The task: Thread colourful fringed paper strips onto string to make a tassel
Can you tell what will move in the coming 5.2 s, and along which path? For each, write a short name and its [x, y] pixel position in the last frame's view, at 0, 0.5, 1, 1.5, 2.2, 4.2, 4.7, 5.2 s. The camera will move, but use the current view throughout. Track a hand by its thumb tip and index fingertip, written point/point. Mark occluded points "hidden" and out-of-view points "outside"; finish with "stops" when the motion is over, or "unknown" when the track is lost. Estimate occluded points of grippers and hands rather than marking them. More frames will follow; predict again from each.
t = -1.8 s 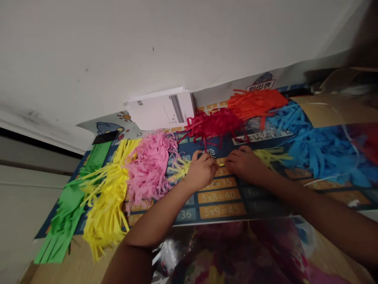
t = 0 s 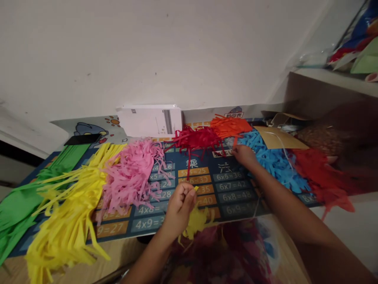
yellow fringed paper tassel: [196, 218] [201, 223] [203, 224] [207, 225] [202, 229] [206, 228] [206, 216] [198, 224]
white string: [287, 156] [287, 156] [287, 156] [287, 156] [287, 156] [291, 165] [290, 170] [279, 175]
left hand: [195, 187]/[193, 194] [203, 192]/[202, 198] [211, 196]/[209, 201] [217, 203]/[218, 205] [219, 206]/[219, 206] [221, 206]/[226, 208] [210, 193]/[206, 192] [202, 194]/[197, 195]
right hand: [233, 151]/[233, 151] [234, 152]/[233, 153] [217, 197]/[213, 196] [221, 203]/[222, 200] [225, 204]/[223, 203] [273, 126]/[275, 130] [266, 129]/[267, 134] unknown

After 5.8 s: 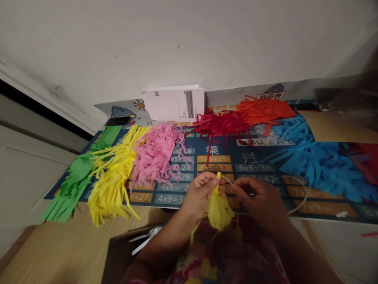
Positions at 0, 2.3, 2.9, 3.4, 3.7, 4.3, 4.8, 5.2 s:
green fringed paper tassel: [80, 168] [58, 179] [58, 183] [51, 166] [57, 161] [80, 167] [64, 180] [50, 188]
loose green fringed paper: hidden [100, 163] [94, 169] [93, 159] [116, 151] [138, 167] [137, 175] [137, 178]
left hand: [222, 180]/[216, 180] [84, 180]/[87, 170] [71, 169]/[76, 171] [59, 142]/[65, 141] [92, 148]/[95, 146] [126, 159]/[122, 162] [124, 162]/[123, 161] [117, 162]/[120, 159]

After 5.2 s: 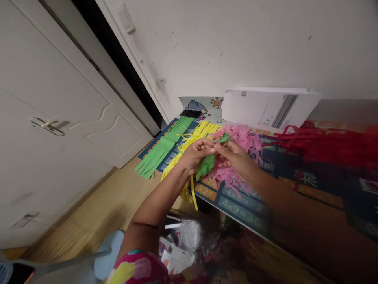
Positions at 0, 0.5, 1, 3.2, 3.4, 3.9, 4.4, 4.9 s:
green fringed paper tassel: [209, 160] [209, 161] [211, 161] [307, 176] [330, 198] [346, 225] [322, 213] [344, 219]
loose green fringed paper: [206, 167] [207, 168] [210, 168] [189, 143] stops
left hand: [219, 150]/[212, 147] [218, 148]/[210, 147] [219, 149]/[211, 149] [282, 186]/[301, 188] [311, 215]/[336, 217] [331, 252]/[342, 248] [287, 213]/[301, 212] [340, 246]/[353, 236]
right hand: [212, 146]/[216, 149] [210, 153]/[217, 149] [215, 153]/[220, 153] unknown

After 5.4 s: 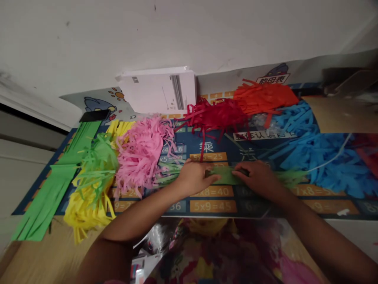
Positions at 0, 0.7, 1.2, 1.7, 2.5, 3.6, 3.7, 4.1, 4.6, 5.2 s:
green fringed paper tassel: [222, 174] [225, 175] [224, 174] [226, 175] [222, 170] stops
left hand: [218, 177]/[213, 172] [213, 173]/[208, 174] [213, 171]/[211, 165] [217, 182]/[216, 176] [209, 168]/[206, 173] [217, 176]/[212, 172] [215, 173]/[213, 170] [208, 169]/[208, 170] [208, 165]/[204, 168] [213, 172]/[215, 168]
right hand: [234, 170]/[235, 172] [235, 168]/[238, 174] [236, 168]/[238, 170] [241, 184]/[229, 177] [234, 168]/[235, 171] [231, 172]/[231, 172] [232, 170]/[231, 170] [233, 166]/[233, 170] [234, 165]/[236, 168] [231, 168]/[231, 172]

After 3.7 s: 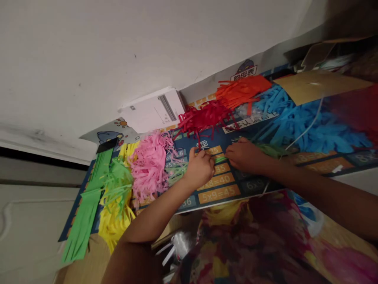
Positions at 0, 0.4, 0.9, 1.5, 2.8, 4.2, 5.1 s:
green fringed paper tassel: [220, 159] [217, 159] [218, 161] [218, 160] [217, 160] [238, 259] [214, 221]
left hand: [214, 165]/[212, 164] [207, 164]/[207, 165] [207, 161]/[204, 164] [211, 165]/[213, 162] [209, 163]/[213, 162] [223, 216]/[225, 211] [207, 180]/[209, 184]
right hand: [228, 159]/[228, 160] [228, 156]/[230, 159] [229, 155]/[232, 157] [226, 157]/[228, 161] [228, 156]/[224, 158] [225, 219]/[231, 212] [257, 119]/[253, 120]

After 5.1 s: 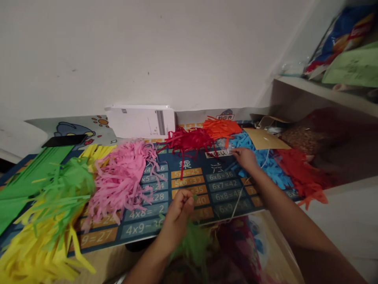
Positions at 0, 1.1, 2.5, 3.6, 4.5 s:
green fringed paper tassel: [194, 241] [197, 233] [202, 229] [201, 218] [197, 230]
white string: [251, 177] [251, 177] [251, 177] hidden [234, 179]
left hand: [193, 196]/[192, 202] [210, 195]/[210, 198] [217, 207]/[220, 208] [210, 192]/[211, 193] [202, 198]/[195, 197]
right hand: [233, 152]/[230, 152] [215, 196]/[215, 195] [220, 206]/[220, 207] unknown

